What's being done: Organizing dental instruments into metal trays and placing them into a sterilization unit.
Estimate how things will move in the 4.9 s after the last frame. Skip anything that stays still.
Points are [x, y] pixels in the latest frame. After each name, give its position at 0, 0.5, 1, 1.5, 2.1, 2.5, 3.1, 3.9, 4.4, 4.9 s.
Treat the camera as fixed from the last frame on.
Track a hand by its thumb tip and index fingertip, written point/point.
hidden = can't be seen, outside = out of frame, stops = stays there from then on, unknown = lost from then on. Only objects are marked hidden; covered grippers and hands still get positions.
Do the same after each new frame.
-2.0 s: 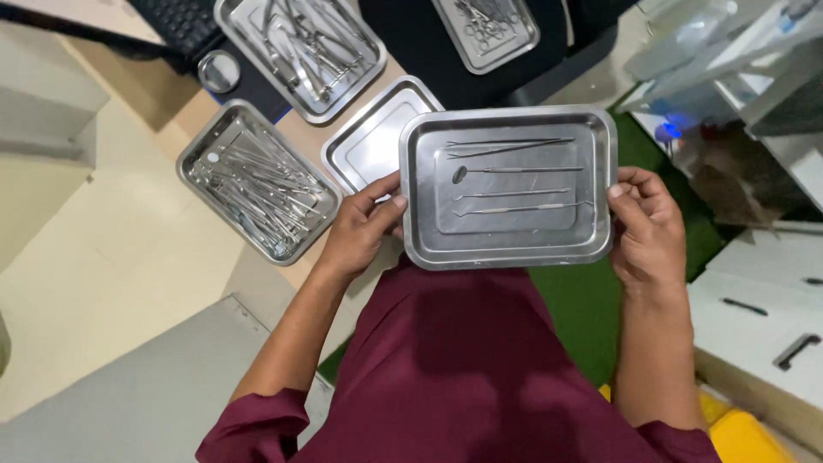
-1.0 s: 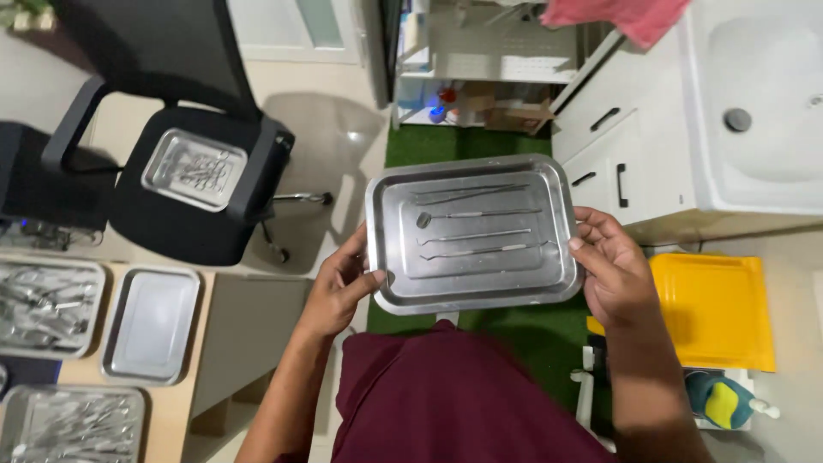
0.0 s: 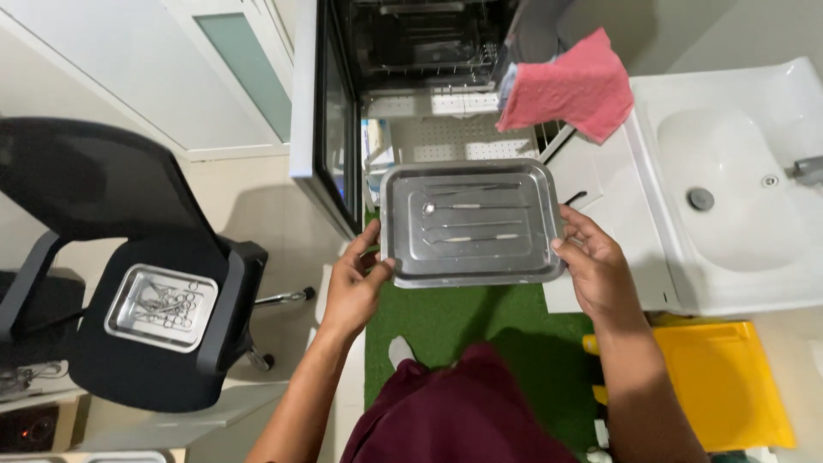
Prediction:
steel tray with four dental instruments: [471, 223] [529, 44] outside outside outside outside outside outside outside outside
left hand: [393, 264]/[378, 223] [414, 125]/[400, 103] [406, 62]/[397, 42] [414, 59]/[408, 42] [423, 33]/[409, 7] [425, 22]/[413, 7] [424, 8]/[413, 0] [422, 6]/outside outside outside
right hand: [557, 244]/[553, 210] [550, 107]/[553, 84] [526, 42]/[529, 24] [520, 28]/[524, 25] [528, 9]/[530, 6] [531, 3]/outside outside outside outside outside

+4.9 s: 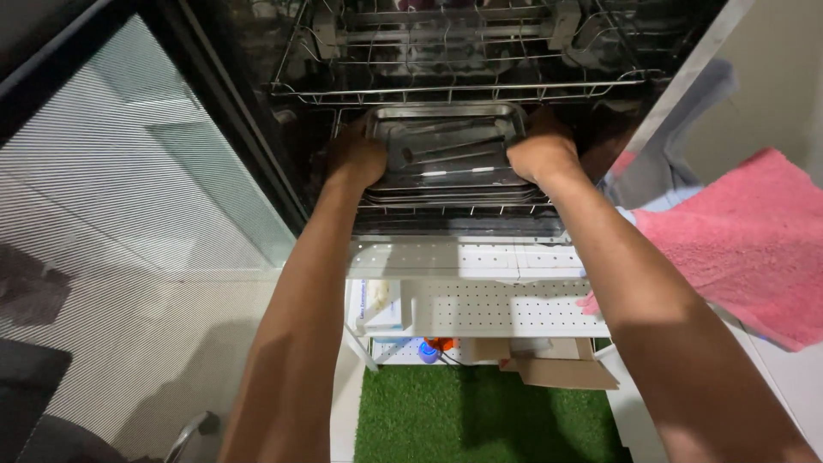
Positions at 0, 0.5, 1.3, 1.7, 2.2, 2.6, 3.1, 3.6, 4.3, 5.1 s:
steel tray with four dental instruments: [445, 147] [454, 144] [412, 160] outside stops
glass sterilizer door: [129, 225] [129, 225] [129, 225] [129, 225] [129, 225] [129, 225] [331, 302] [382, 266] [405, 258] [180, 420]
left hand: [372, 142]/[368, 114] [380, 147]/[375, 127] [351, 167]/[339, 162] [369, 259]/[343, 232] outside outside outside outside outside outside
right hand: [522, 152]/[529, 138] [527, 155]/[535, 157] [496, 168]/[513, 175] [458, 214]/[467, 206] outside/[479, 452] outside outside [537, 376]/[542, 345] [590, 267]/[568, 278] outside

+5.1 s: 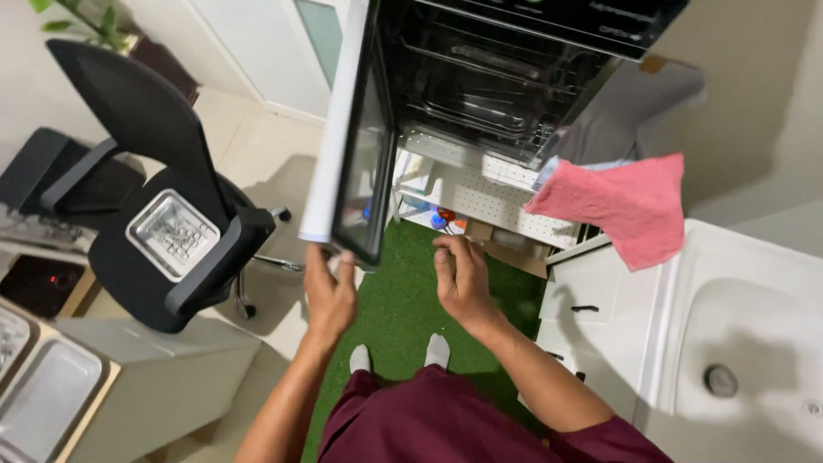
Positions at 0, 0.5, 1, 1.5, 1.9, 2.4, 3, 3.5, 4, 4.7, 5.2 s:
glass sterilizer door: [360, 141] [342, 167] [367, 167] [367, 167] hidden hidden hidden hidden hidden hidden hidden
left hand: [349, 250]/[332, 228] [303, 227]/[270, 210] [264, 361]/[247, 354] [234, 452]/[224, 444] outside outside outside outside outside outside outside
right hand: [441, 250]/[439, 244] [382, 300]/[386, 297] [314, 340]/[321, 335] [247, 434]/[260, 414] outside outside outside outside outside outside [128, 441]/[125, 436]

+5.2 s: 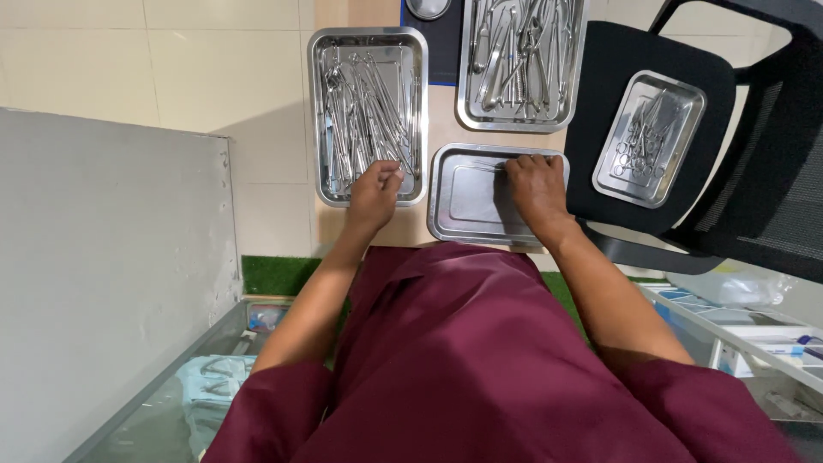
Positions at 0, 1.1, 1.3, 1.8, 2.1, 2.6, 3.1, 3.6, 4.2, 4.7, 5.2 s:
slim steel dental instrument: hidden hidden hidden hidden [387, 118] [446, 125] [375, 123] stops
left hand: [399, 173]/[398, 166] [385, 152]/[373, 146] [384, 148]/[375, 150] [377, 140]/[374, 141] [398, 136]/[391, 136] [443, 157]/[436, 148] [388, 131]/[382, 135] [361, 120]/[351, 112] [357, 111]/[350, 99] [348, 68]/[343, 59] [356, 149]/[343, 130]
right hand: [514, 173]/[510, 168] [496, 193]/[496, 180] [491, 194]/[495, 181] [492, 194]/[497, 180] [488, 181]/[496, 168] [454, 147]/[453, 137] [457, 185]/[459, 177] [431, 187]/[433, 177] [429, 190]/[434, 180] [449, 194]/[453, 186] [441, 191]/[445, 182]

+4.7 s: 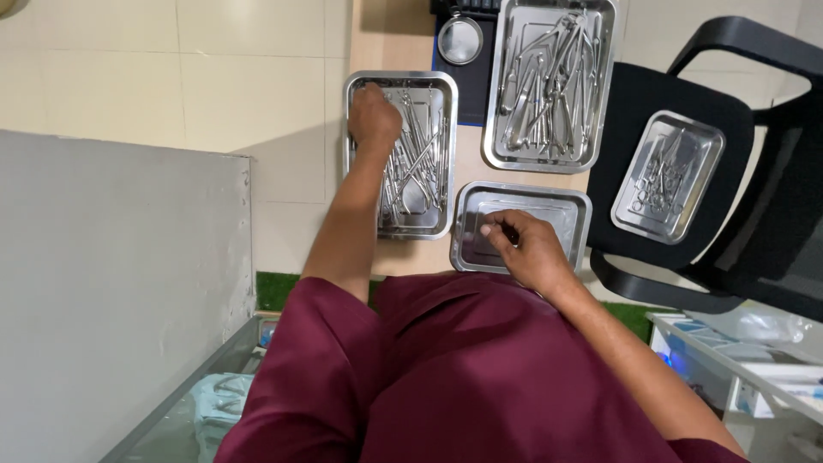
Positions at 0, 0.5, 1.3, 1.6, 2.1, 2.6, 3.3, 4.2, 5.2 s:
left hand: [382, 105]/[378, 97] [388, 181]/[377, 164] [387, 164]/[374, 155] [382, 163]/[377, 159] [386, 175]/[392, 155] [402, 186]/[404, 161] [395, 177]/[388, 161] [410, 167]/[400, 167] [395, 160]/[389, 151]
right hand: [485, 231]/[487, 221] [477, 227]/[480, 218] [454, 240]/[458, 228] [455, 244]/[459, 230] [455, 246]/[459, 233] [452, 249]/[457, 236] [455, 250]/[459, 235] [454, 247]/[459, 232] [456, 243]/[460, 229]

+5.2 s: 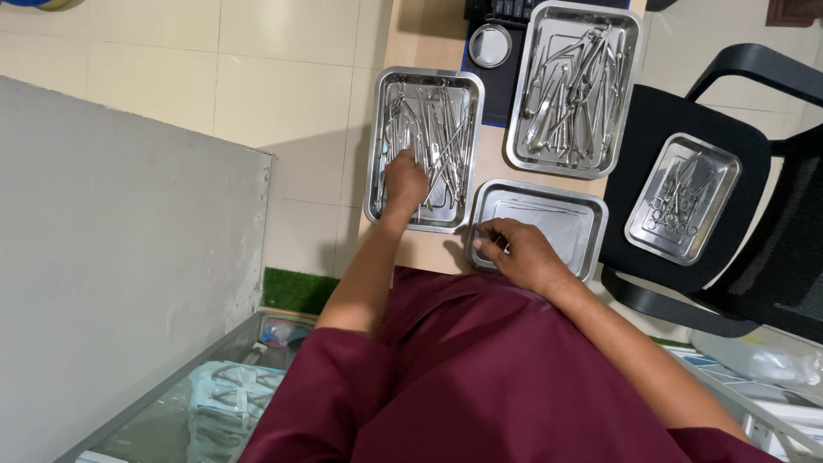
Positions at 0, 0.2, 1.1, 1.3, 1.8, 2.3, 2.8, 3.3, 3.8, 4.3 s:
dental probe with angled tips: hidden [420, 179] [507, 170] [519, 174] [530, 184] [513, 154] [525, 162] [525, 165] [518, 165] [458, 179]
double-ended steel dental probe: hidden [423, 179] [511, 170] [523, 171] [542, 168] [591, 162] [620, 141] [640, 133] [640, 138] [543, 214]
left hand: [417, 163]/[412, 154] [423, 161]/[420, 152] [508, 181]/[516, 170] [521, 183]/[527, 173] [536, 182]/[532, 166] [517, 163]/[514, 148] [530, 171]/[527, 157] [532, 175]/[527, 160] [524, 174]/[519, 158] [466, 176]/[460, 164]
right hand: [475, 243]/[479, 231] [477, 237]/[482, 225] [534, 171]/[531, 168] [532, 169]/[532, 164] [551, 157]/[545, 156] [610, 141]/[594, 139] [647, 118]/[631, 118] [662, 119]/[648, 121] [660, 123]/[651, 130] [546, 218]/[537, 215]

